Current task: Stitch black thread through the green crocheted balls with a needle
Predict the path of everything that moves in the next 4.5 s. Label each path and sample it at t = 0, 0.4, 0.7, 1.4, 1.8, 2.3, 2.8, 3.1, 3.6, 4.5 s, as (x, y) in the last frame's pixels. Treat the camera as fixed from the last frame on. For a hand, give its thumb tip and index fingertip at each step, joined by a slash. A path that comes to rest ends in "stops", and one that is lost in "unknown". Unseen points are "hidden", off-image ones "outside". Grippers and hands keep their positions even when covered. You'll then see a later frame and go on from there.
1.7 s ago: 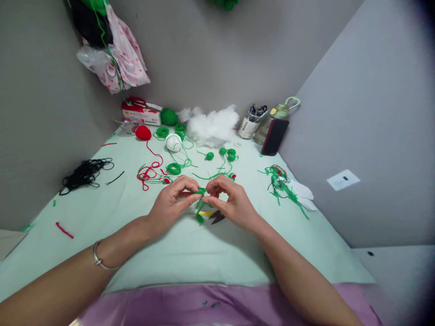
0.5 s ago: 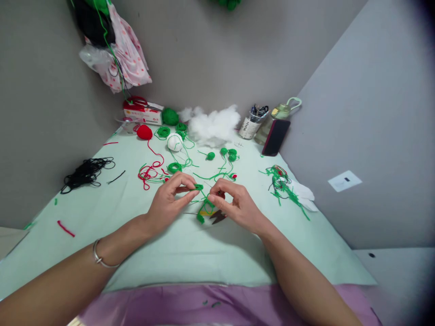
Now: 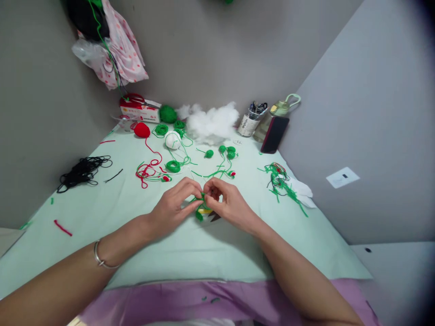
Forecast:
small green crocheted piece: (202, 196) (202, 193) (198, 191) (196, 189) (197, 191) (198, 194) (198, 194) (198, 195) (198, 193) (192, 193)
sewing needle threaded with green yarn: (205, 193) (204, 192) (203, 192) (212, 183) (210, 189) (207, 194) (209, 191) (207, 194) (203, 191) (288, 149)
left hand: (200, 201)/(201, 202) (201, 195)/(195, 194) (203, 194)/(201, 190) (201, 192)/(201, 188) (200, 195)/(203, 192) (202, 199)/(203, 198) (202, 198)/(204, 195) (203, 199)/(204, 197) (202, 196)/(200, 194) (197, 200)/(192, 196)
right hand: (207, 199)/(206, 197) (201, 197)/(203, 196) (204, 195)/(203, 197) (217, 183)/(212, 186) (218, 184)/(211, 187) (214, 190)/(208, 194) (218, 186)/(212, 190) (214, 189)/(209, 193) (210, 192)/(202, 191) (283, 151)/(281, 157)

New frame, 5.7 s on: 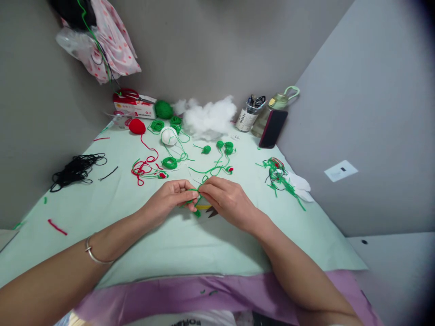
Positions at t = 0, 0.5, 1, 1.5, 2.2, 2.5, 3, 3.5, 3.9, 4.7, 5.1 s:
sewing needle threaded with green yarn: (198, 192) (202, 187) (205, 180) (205, 191) (211, 184) (208, 184) (209, 185) (201, 193) (205, 189) (216, 181) (210, 189)
left hand: (201, 193)/(194, 199) (203, 201)/(197, 202) (203, 210)/(200, 209) (202, 204)/(199, 206) (202, 194)/(203, 191) (199, 194)/(200, 191) (200, 194)/(201, 191) (201, 195)/(201, 193) (201, 193)/(197, 192) (202, 198)/(200, 195) (202, 199)/(201, 195)
right hand: (205, 192)/(200, 195) (205, 197)/(203, 203) (214, 184)/(202, 185) (211, 189)/(209, 195) (217, 178)/(210, 178) (217, 179)/(210, 183) (218, 179)/(211, 185) (211, 186)/(204, 191) (203, 194)/(196, 196) (223, 179)/(220, 181) (217, 185)/(211, 190)

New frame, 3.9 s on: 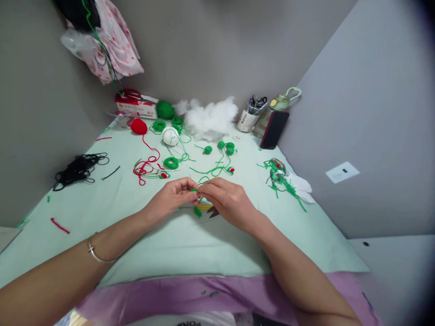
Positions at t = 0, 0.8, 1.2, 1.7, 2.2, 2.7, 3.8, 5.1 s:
small green crocheted piece: (195, 191) (196, 193) (199, 194) (199, 196) (194, 193) (195, 197) (201, 198) (200, 196)
sewing needle threaded with green yarn: (207, 189) (218, 182) (211, 190) (207, 194) hidden hidden (209, 193) hidden
right hand: (205, 194)/(197, 196) (225, 180)/(222, 182) (219, 185)/(213, 190) (215, 189)/(210, 194) (203, 197)/(197, 196) (246, 158)/(244, 165) (216, 191)/(212, 197) (213, 186)/(210, 191)

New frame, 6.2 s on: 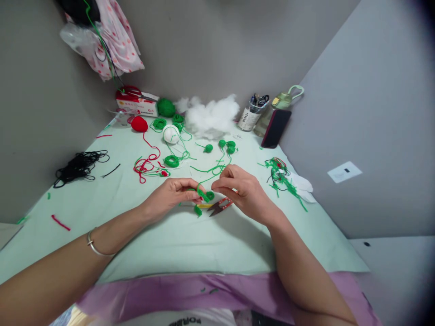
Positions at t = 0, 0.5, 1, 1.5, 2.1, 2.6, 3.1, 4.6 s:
sewing needle threaded with green yarn: (210, 190) (205, 194) (202, 195) (202, 189) (209, 183) (215, 179) (205, 187) (201, 188)
left hand: (201, 195)/(203, 195) (203, 196)/(204, 195) (203, 193)/(198, 192) (203, 196)/(199, 194) (198, 191)/(194, 189) (201, 192)/(199, 187) (200, 190)/(198, 189) (199, 190)/(196, 190)
right hand: (218, 186)/(213, 193) (212, 190)/(206, 193) (210, 188)/(201, 180) (209, 189)/(203, 193) (252, 156)/(249, 164) (219, 179)/(217, 181) (214, 185)/(209, 188) (207, 187)/(202, 179)

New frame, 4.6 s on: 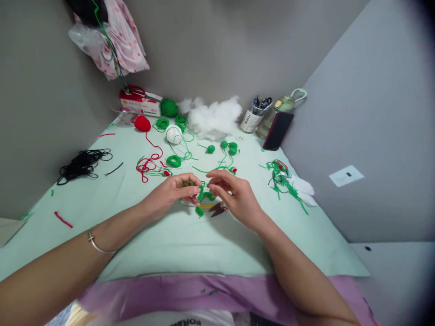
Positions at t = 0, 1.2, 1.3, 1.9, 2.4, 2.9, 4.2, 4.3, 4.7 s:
small green crocheted piece: (200, 193) (200, 192) (200, 192) (201, 194) (202, 195) (198, 199) (191, 182) stops
sewing needle threaded with green yarn: (205, 188) (218, 184) (210, 189) (208, 190) (204, 186) (198, 193) (225, 173) (216, 179) (208, 184)
left hand: (203, 190)/(199, 190) (203, 189)/(204, 190) (203, 189)/(204, 191) (205, 191)/(204, 195) (205, 192)/(200, 191) (203, 192)/(197, 194) (200, 180)/(199, 183) (201, 182)/(200, 183) (201, 185)/(198, 183)
right hand: (210, 188)/(206, 180) (222, 183)/(220, 185) (219, 186)/(213, 190) (217, 187)/(211, 192) (212, 187)/(204, 187) (213, 194)/(198, 196) (227, 173)/(227, 176) (220, 180)/(217, 181) (215, 186)/(211, 190)

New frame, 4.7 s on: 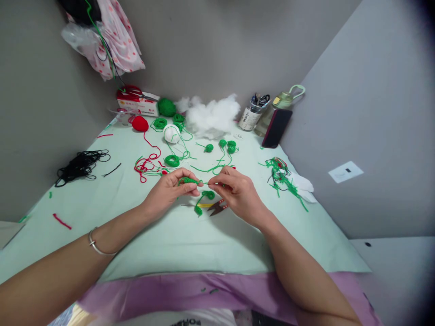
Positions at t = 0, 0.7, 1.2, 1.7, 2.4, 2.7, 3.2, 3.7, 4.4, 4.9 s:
small green crocheted piece: (190, 181) (192, 184) (192, 183) (194, 185) (199, 197) (200, 193) (190, 177) (189, 178) (192, 182) (192, 184)
sewing needle threaded with green yarn: (205, 183) (201, 188) (201, 186) (197, 182) (236, 160) (234, 160) (201, 163) stops
orange-handled thread snips: (218, 208) (218, 208) (218, 208) (218, 208) (218, 208) (218, 208) (224, 200) (211, 179) (204, 184) (204, 184)
left hand: (199, 184)/(195, 182) (201, 189)/(197, 186) (199, 188)/(198, 185) (201, 190)/(196, 190) (206, 204)/(201, 203) (201, 190)/(199, 194) (192, 178)/(192, 174) (195, 180)/(195, 175) (199, 187)/(199, 180) (199, 187)/(200, 180)
right hand: (212, 185)/(208, 188) (204, 188)/(202, 193) (203, 188)/(203, 190) (201, 188)/(200, 186) (244, 152)/(244, 159) (243, 154)/(243, 156) (229, 205)/(227, 207) (211, 181)/(207, 188) (201, 185)/(199, 192) (203, 182)/(202, 193)

